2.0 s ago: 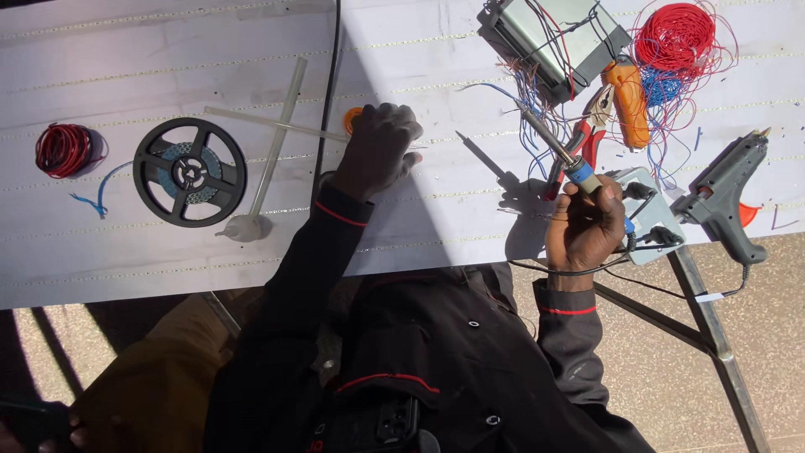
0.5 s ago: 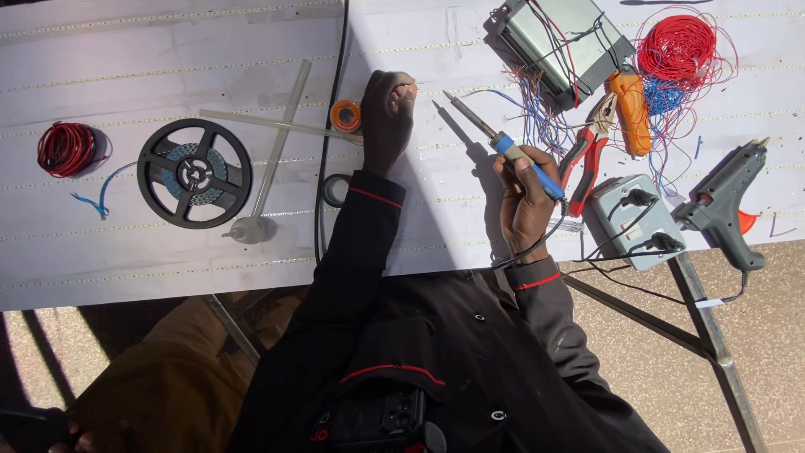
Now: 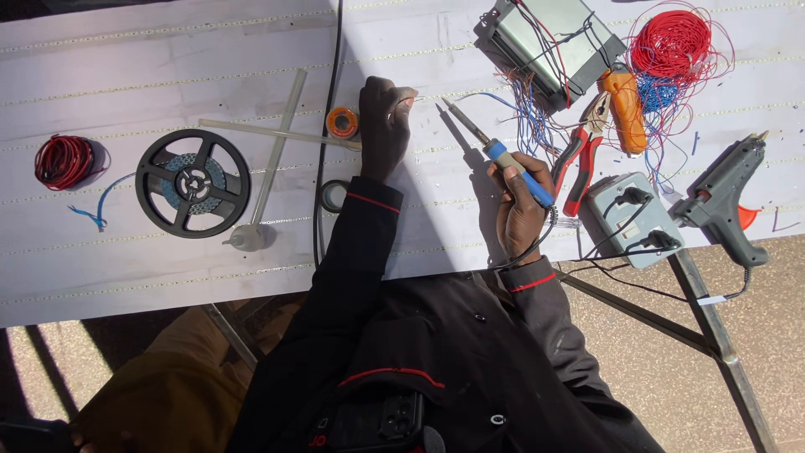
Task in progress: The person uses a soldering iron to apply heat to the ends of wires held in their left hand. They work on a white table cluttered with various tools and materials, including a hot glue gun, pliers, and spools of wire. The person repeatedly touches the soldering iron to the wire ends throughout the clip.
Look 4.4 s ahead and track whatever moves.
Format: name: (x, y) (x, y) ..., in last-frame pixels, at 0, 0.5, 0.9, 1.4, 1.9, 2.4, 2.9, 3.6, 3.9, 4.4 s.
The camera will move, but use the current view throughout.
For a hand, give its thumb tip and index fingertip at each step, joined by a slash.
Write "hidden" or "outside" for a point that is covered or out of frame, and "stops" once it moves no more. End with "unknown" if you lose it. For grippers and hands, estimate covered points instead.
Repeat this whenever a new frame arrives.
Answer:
blue-handled soldering iron: (494, 150) (479, 147) stops
left hand: (401, 104)/(412, 99) (409, 102)/(412, 103) (410, 101)/(414, 101) (407, 106)/(413, 104) (409, 104)/(415, 103) (411, 103)/(415, 102) (411, 102)/(417, 102) stops
right hand: (510, 168)/(514, 159) (487, 166)/(496, 157) (486, 164)/(493, 157) (488, 162)/(495, 155) (488, 161)/(496, 156) (486, 162)/(494, 155) (489, 162)/(496, 156) stops

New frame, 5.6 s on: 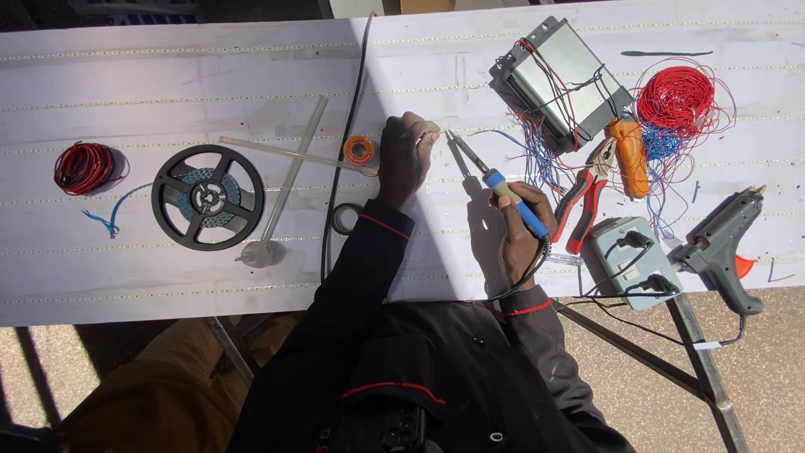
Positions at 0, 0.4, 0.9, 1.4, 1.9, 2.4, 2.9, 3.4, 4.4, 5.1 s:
blue-handled soldering iron: (494, 180) (513, 175) (534, 157) (536, 148) (534, 157) (529, 159) (531, 160) (532, 161) (553, 148) (515, 143)
short thin piece of solder wire: (434, 132) (428, 130) (429, 114) (418, 112) (428, 119) (428, 118) (428, 118) (430, 118) (426, 113) (432, 128)
left hand: (437, 132)/(436, 132) (421, 131)/(428, 129) (418, 115)/(432, 110) (414, 109)/(417, 109) (427, 119)/(428, 117) (427, 118)/(427, 118) (427, 119)/(427, 118) (428, 119)/(428, 118) (418, 119)/(420, 119) (428, 125)/(428, 123)
right hand: (505, 195)/(512, 190) (529, 194)/(533, 184) (540, 180)/(551, 167) (553, 160)/(557, 150) (562, 161)/(555, 160) (557, 163)/(551, 163) (560, 165)/(552, 165) (558, 166)/(552, 166) (581, 166)/(580, 161) (556, 137)/(540, 145)

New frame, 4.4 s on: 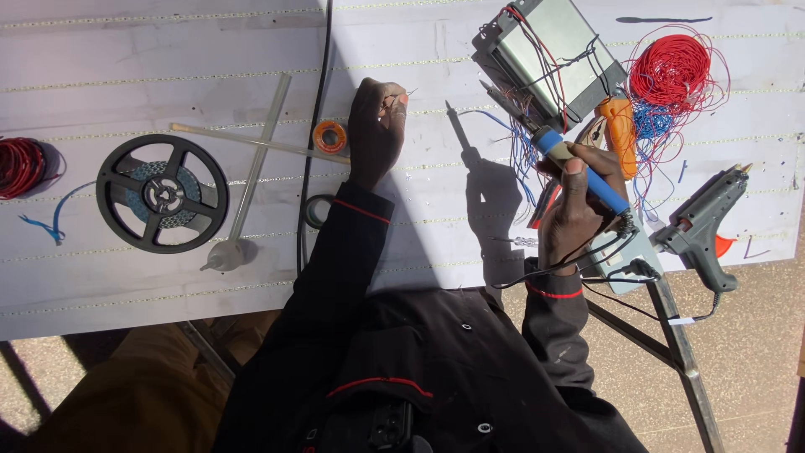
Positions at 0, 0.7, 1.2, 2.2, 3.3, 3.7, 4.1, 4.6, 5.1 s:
blue-handled soldering iron: (547, 140) (505, 130) (508, 74) (501, 76) (502, 77) stops
short thin piece of solder wire: (406, 94) (413, 110) stops
right hand: (578, 161)/(576, 154) (550, 126)/(532, 131) (557, 38)/(543, 62) (544, 36)/(531, 61) (542, 35)/(530, 65) (539, 38)/(525, 63) (540, 42)/(527, 64) stops

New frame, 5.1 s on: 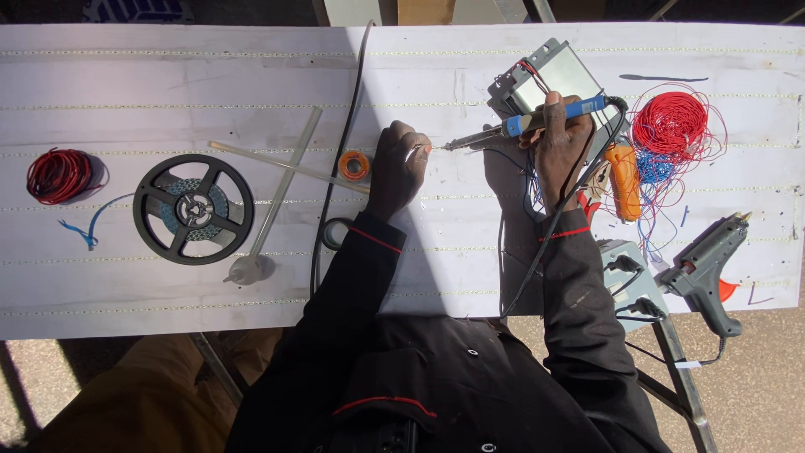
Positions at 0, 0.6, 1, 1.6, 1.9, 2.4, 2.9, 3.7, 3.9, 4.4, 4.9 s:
right hand: (552, 93)/(536, 111) (550, 94)/(535, 112) (548, 107)/(536, 120) (548, 109)/(537, 122) (550, 112)/(538, 122) (551, 113)/(540, 123) (552, 112)/(542, 123) (546, 114)/(535, 125) (552, 116)/(537, 125) (552, 116)/(539, 127) (565, 118)/(550, 127)

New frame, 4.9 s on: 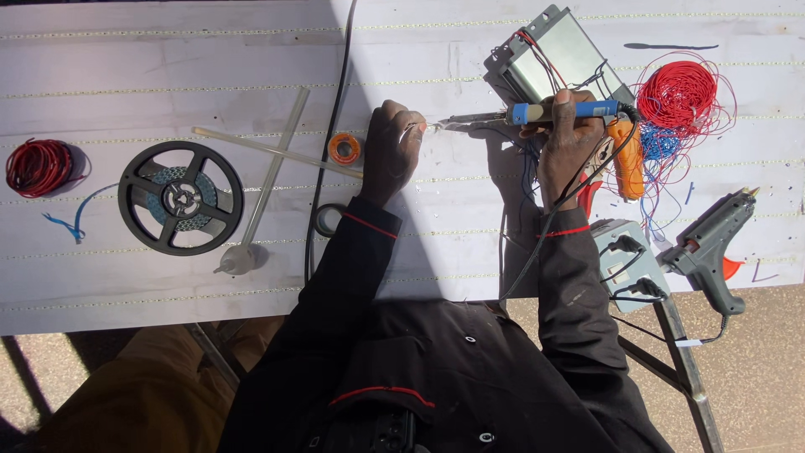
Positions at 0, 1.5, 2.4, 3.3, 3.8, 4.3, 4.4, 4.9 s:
blue-handled soldering iron: (518, 113) (556, 116) (521, 127) (488, 133) stops
short thin piece of solder wire: (423, 125) (404, 94) (423, 83) stops
left hand: (420, 122)/(420, 120) (395, 95)/(401, 90) (413, 84)/(417, 84) (414, 85)/(413, 81) (414, 89)/(414, 88) stops
right hand: (565, 92)/(550, 103) (595, 125)/(589, 120) (538, 137)/(538, 131) (502, 146)/(505, 144) stops

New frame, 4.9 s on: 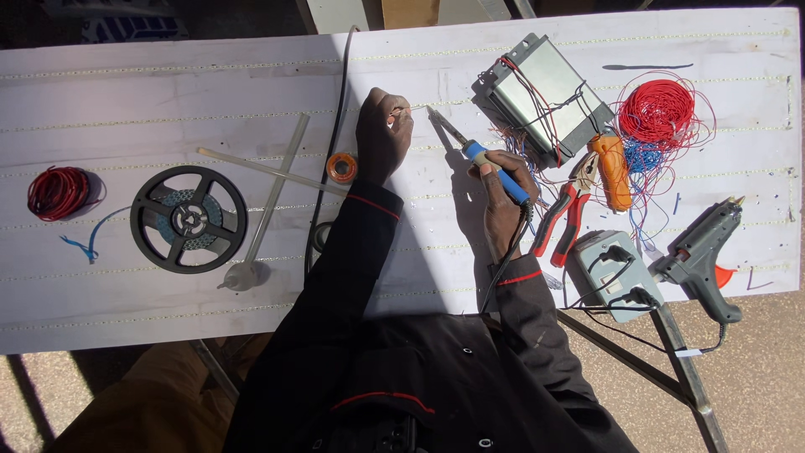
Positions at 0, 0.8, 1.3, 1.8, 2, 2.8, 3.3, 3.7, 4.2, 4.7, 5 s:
blue-handled soldering iron: (474, 151) (476, 149) (476, 149) (475, 149) (476, 149) (477, 148) (474, 148) (475, 147) (520, 93) (491, 80) (501, 70)
right hand: (488, 162)/(490, 159) (491, 163)/(492, 157) (491, 163)/(493, 157) (490, 163)/(492, 157) (493, 163)/(492, 157) (491, 162)/(491, 156) (489, 161)/(487, 153) (491, 162)/(490, 155) (542, 111)/(543, 97) (529, 55)/(521, 67) (545, 51)/(533, 63)

